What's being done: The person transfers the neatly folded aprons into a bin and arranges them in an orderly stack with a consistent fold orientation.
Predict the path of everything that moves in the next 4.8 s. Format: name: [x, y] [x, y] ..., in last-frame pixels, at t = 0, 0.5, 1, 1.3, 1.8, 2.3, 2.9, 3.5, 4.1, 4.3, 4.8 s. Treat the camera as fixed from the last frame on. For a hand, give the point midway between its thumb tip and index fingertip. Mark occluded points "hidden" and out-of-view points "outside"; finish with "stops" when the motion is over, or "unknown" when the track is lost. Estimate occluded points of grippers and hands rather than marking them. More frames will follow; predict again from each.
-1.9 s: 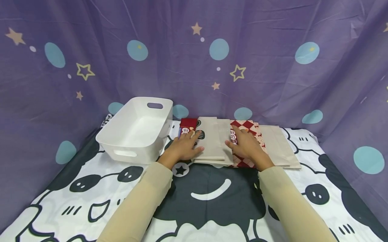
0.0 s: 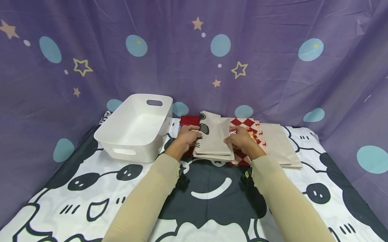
beige apron with black utensil print: [214, 134] [216, 130] [215, 125] [214, 121] [212, 114] [206, 109] [196, 106] [185, 106] [177, 108] [174, 109] [165, 109]
left hand: [197, 132] [198, 128] [197, 122] [196, 119] [192, 112] [186, 107] [176, 103] [165, 103] [157, 105] [155, 106] [147, 105]
right hand: [223, 136] [224, 130] [224, 123] [224, 119] [222, 113] [216, 108] [207, 105] [196, 105] [188, 107] [185, 109] [177, 109]

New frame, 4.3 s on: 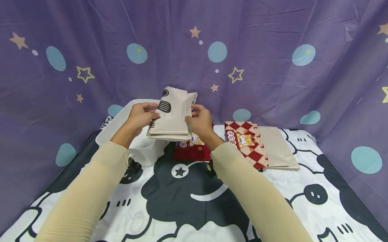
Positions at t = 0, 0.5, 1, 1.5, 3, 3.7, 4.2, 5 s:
beige apron with black utensil print: [173, 113] [164, 112] [160, 112] [157, 111] [141, 116] [142, 132] stops
left hand: [155, 110] [147, 110] [142, 108] [140, 107] [123, 112] [123, 114] [129, 115] [147, 114]
right hand: [184, 112] [176, 113] [173, 112] [171, 111] [152, 121] [155, 121] [158, 120] [177, 114]

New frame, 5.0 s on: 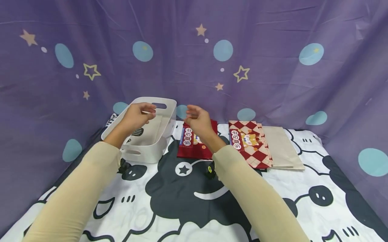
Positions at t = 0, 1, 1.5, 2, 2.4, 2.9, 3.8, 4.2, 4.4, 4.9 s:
red apron with cartoon print: [196, 140] [196, 140] [196, 140] [196, 140] [200, 137] [202, 136] [204, 135] [205, 130] [206, 127] [207, 122]
left hand: [152, 112] [184, 117] [186, 125] [183, 130] [183, 132] [181, 134] [184, 134] [184, 131] [185, 127] [185, 122]
right hand: [181, 113] [207, 117] [214, 122] [212, 130] [211, 136] [212, 137] [211, 136] [213, 132] [214, 129] [215, 124]

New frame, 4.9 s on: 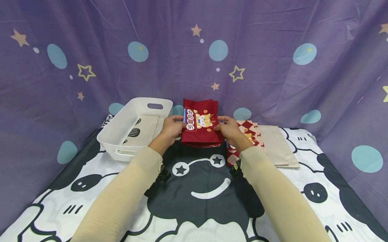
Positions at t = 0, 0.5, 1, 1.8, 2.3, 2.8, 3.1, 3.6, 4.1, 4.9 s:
red apron with cartoon print: [201, 122] [200, 116] [196, 111] [183, 108] [174, 108] [166, 109] [160, 111] [151, 112] [145, 114] [140, 117]
left hand: [181, 122] [179, 117] [174, 112] [161, 107] [151, 107] [143, 109] [138, 111] [131, 112] [125, 112] [122, 114]
right hand: [211, 123] [210, 118] [207, 113] [195, 110] [186, 109] [178, 110] [172, 112] [166, 114] [161, 117] [156, 119]

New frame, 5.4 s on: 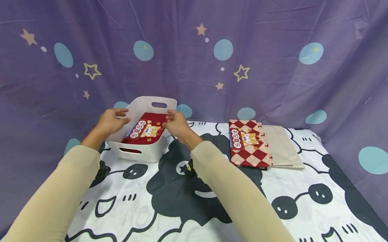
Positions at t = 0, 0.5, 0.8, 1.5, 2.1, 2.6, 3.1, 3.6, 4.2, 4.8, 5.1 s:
left hand: [125, 114] [127, 113] [131, 113] [150, 114] [166, 112] [181, 113] [192, 120] [208, 127] [220, 138] [227, 142] [227, 143]
right hand: [161, 117] [164, 116] [169, 115] [186, 112] [200, 111] [219, 114] [234, 117] [255, 120] [269, 129] [263, 138] [261, 142]

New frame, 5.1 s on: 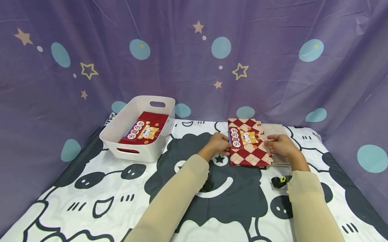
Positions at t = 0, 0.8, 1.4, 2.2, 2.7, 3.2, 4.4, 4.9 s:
red and cream argyle apron: [249, 140] [249, 139] [248, 138] [248, 132] [246, 127] [242, 124] [224, 122] [219, 117]
left hand: [226, 143] [229, 143] [229, 142] [227, 136] [225, 132] [221, 128] [204, 125] [197, 123]
right hand: [261, 141] [260, 141] [259, 138] [260, 131] [258, 126] [254, 122] [236, 119] [229, 118]

